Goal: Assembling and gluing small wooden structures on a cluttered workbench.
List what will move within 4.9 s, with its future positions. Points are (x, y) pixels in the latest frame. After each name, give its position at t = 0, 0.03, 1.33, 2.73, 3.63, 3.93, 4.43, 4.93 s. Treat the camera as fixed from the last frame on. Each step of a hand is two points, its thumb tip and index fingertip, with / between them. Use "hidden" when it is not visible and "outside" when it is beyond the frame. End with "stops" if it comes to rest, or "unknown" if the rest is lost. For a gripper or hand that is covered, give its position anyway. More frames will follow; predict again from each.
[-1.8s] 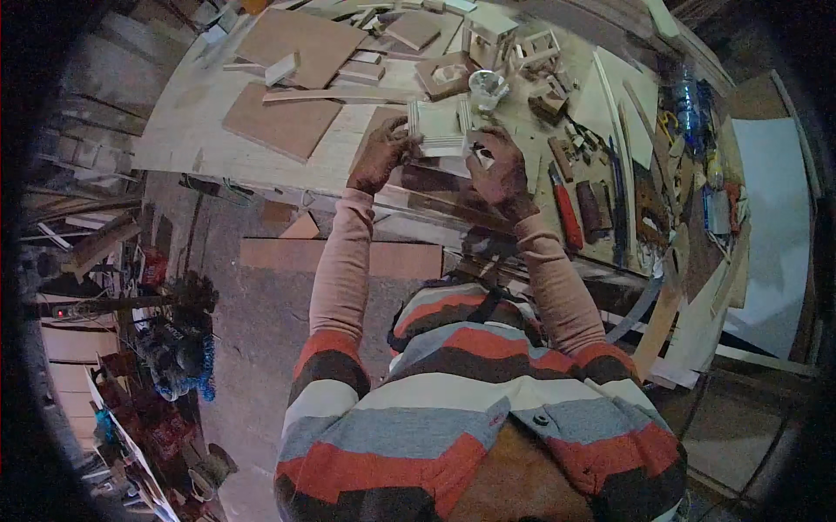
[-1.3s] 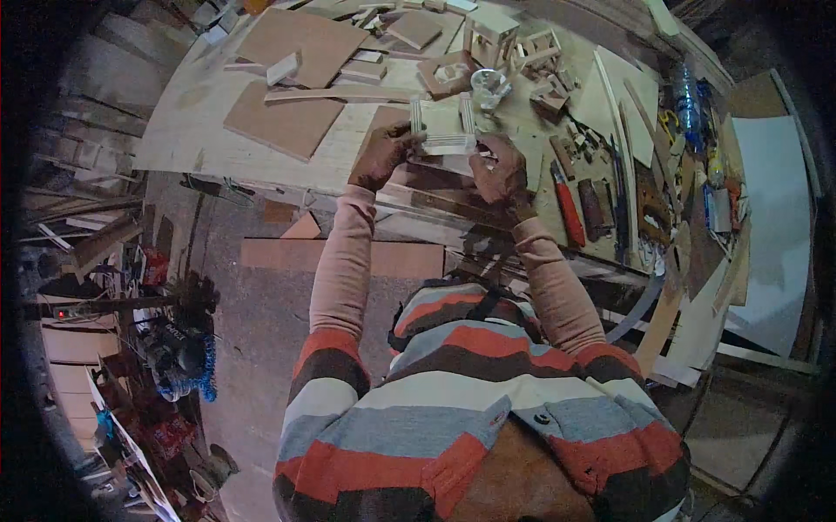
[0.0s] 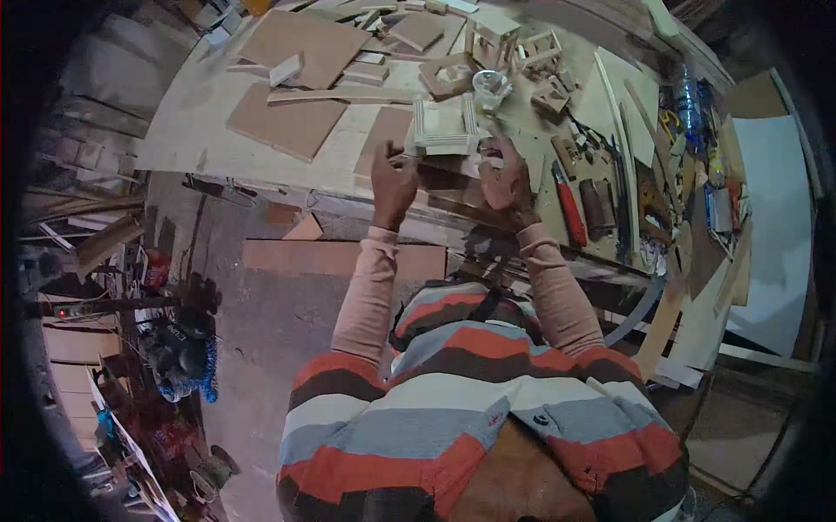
left hand: (414, 152)/(399, 138) (416, 157)/(400, 141) (421, 168)/(402, 158) (394, 136)/(393, 122) (408, 151)/(401, 125) (401, 157)/(412, 130) (404, 145)/(414, 134) (405, 149)/(415, 131)
right hand: (485, 163)/(490, 132) (485, 164)/(489, 133) (485, 146)/(493, 102) (478, 171)/(480, 152) (471, 149)/(482, 122) (472, 167)/(477, 145) (464, 165)/(471, 152) (466, 165)/(470, 153)

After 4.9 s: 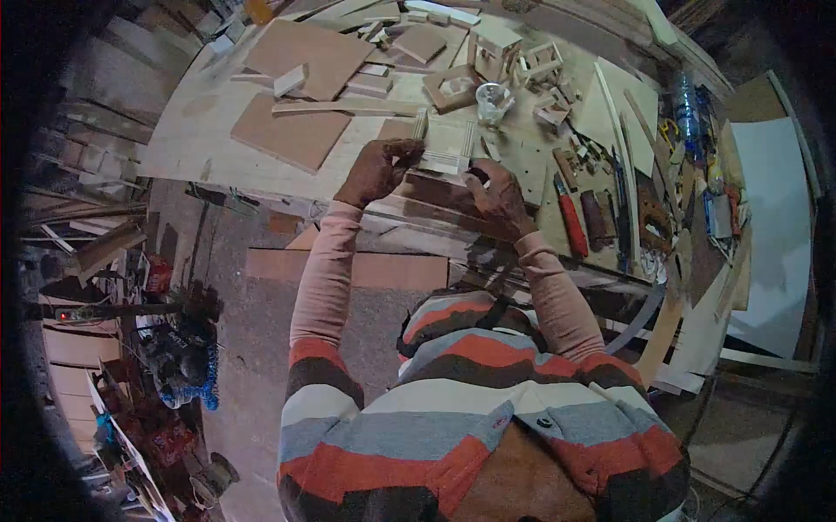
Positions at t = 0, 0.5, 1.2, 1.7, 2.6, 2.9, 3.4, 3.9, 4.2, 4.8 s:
small open wooden frame with posts: (443, 144) (440, 146) (442, 144) (440, 145) (436, 144) (433, 146) (439, 144) (445, 147) (451, 141) (543, 125)
left hand: (410, 162)/(420, 144) (415, 178)/(395, 145) (415, 166)/(382, 131) (403, 162)/(382, 151) (412, 179)/(394, 166) (416, 175)/(401, 168) (423, 159)/(423, 158) (426, 168)/(429, 161) (433, 162)/(436, 159) (528, 148)/(531, 141)
right hand: (469, 178)/(473, 166) (479, 188)/(476, 170) (459, 206)/(460, 183) (507, 179)/(507, 156) (475, 155)/(478, 118) (479, 158)/(478, 118) (484, 150)/(484, 117) (494, 149)/(493, 115) (506, 154)/(501, 120) (585, 166)/(595, 143)

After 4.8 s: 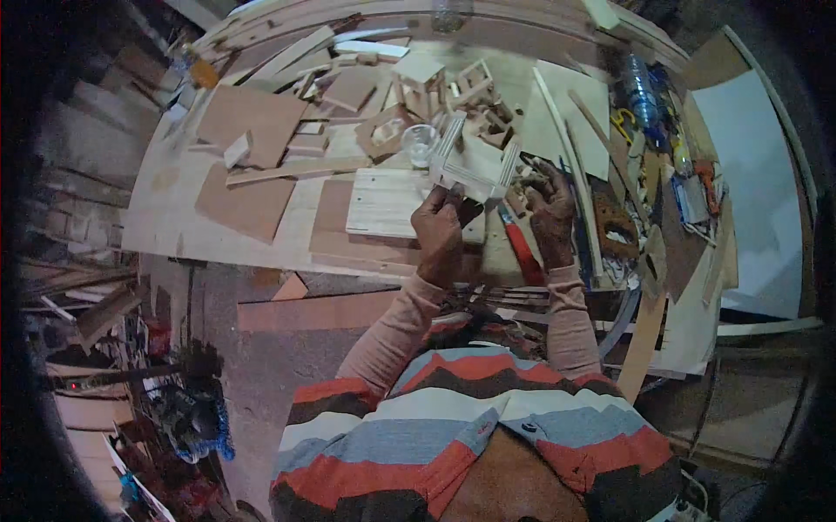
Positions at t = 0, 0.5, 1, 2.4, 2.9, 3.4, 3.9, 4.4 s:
small open wooden frame with posts: (473, 159) (522, 122) (527, 124) (505, 169) (403, 198) (369, 207) (378, 208) (388, 207)
left hand: (457, 190)/(461, 181) (532, 155)/(518, 144) (525, 159)/(516, 151) (503, 208)/(503, 195) (402, 231)/(398, 221) (355, 237)/(354, 226) (363, 226)/(369, 215) (368, 221)/(374, 211)
right hand: (528, 189)/(536, 162) (568, 221)/(575, 202) (575, 232)/(585, 217) (566, 207)/(571, 187) (524, 213)/(523, 194) (440, 200)/(444, 184) (437, 205)/(430, 192) (429, 200)/(427, 178)

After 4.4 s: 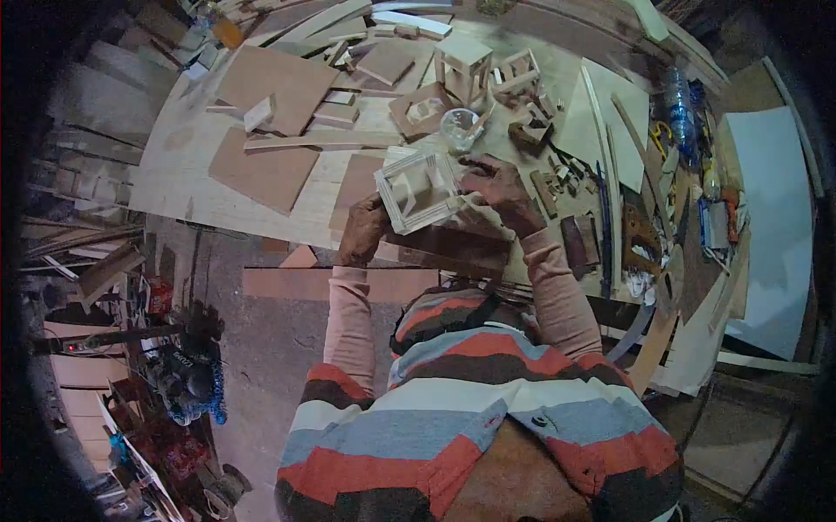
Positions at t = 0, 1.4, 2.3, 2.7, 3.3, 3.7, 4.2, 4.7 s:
small open wooden frame with posts: (418, 191) (389, 179) (412, 184) stops
short thin wood piece: (458, 167) hidden (483, 171) (443, 151) (422, 154) (424, 153) (425, 148) hidden
left hand: (395, 202)/(402, 192) (376, 209)/(377, 200) (405, 218)/(407, 213) (405, 215)/(411, 210) (381, 158)/(370, 132) (409, 158)/(411, 142) (403, 153)/(410, 139) (506, 229)/(526, 215)
right hand: (463, 188)/(462, 164) (538, 193)/(544, 182) (502, 183)/(499, 175) (456, 158)/(454, 145) (438, 158)/(438, 137) (439, 158)/(443, 135) (493, 172)/(499, 154) (519, 225)/(521, 211)

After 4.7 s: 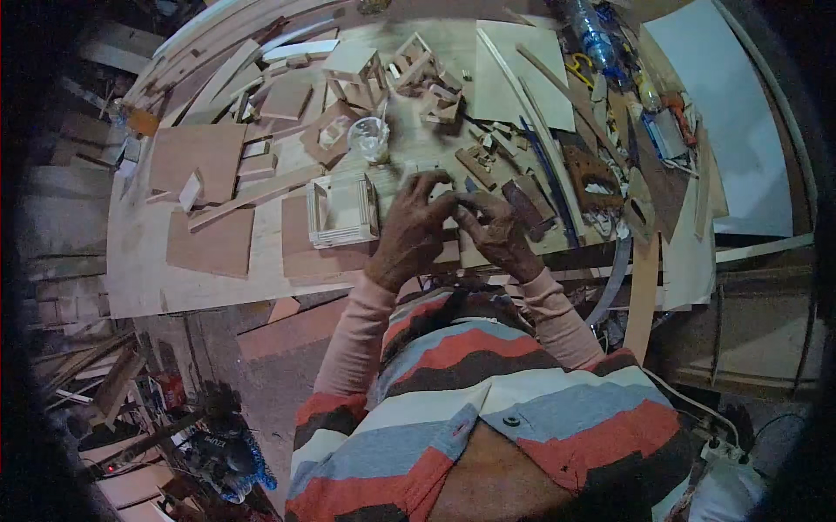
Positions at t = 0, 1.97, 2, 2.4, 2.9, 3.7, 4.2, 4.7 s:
small open wooden frame with posts: (342, 210) (342, 210) (342, 210) (342, 210) (342, 210) (337, 211) (341, 220) (349, 233)
red utility knife: hidden (500, 205) (499, 203) (503, 179) (496, 198) stops
left hand: (442, 220)/(456, 199) (487, 208)/(467, 174) (490, 220)/(470, 185) (495, 204)/(471, 164) (459, 246)/(425, 222) (354, 258)/(323, 250) (346, 257)/(319, 243) (327, 268)/(299, 256)
right hand: (455, 211)/(453, 196) (530, 154)/(547, 131) (534, 155)/(549, 133) (554, 175)/(560, 157) (523, 171)/(520, 147) (399, 197)/(383, 152) (395, 216)/(392, 181) (542, 172)/(552, 150)

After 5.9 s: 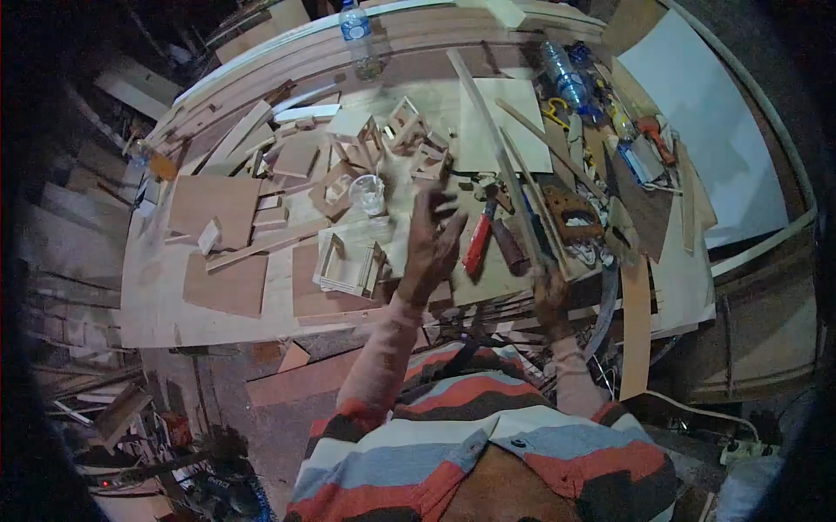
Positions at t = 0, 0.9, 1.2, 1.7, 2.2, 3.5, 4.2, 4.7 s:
small open wooden frame with posts: (349, 265) (349, 265) (349, 265) (349, 265) (349, 265) (347, 268) (370, 254) (472, 138)
long pale plywood strip: (500, 157) (508, 239) (517, 248) (454, 203) (514, 181) (508, 180) (529, 162) (566, 158)
left hand: (461, 204)/(448, 182) (509, 219)/(494, 209) (525, 231)/(504, 203) (410, 150)/(401, 138) (298, 252)/(272, 229) (383, 286)/(315, 279) (403, 286)/(334, 269) (491, 163)/(431, 142)
right hand: (538, 275)/(542, 259) (540, 330)/(529, 330) (530, 336)/(519, 343) (548, 322)/(547, 317) (544, 295)/(526, 301) (547, 278)/(532, 280) (561, 260)/(544, 270) (579, 271)/(562, 281)

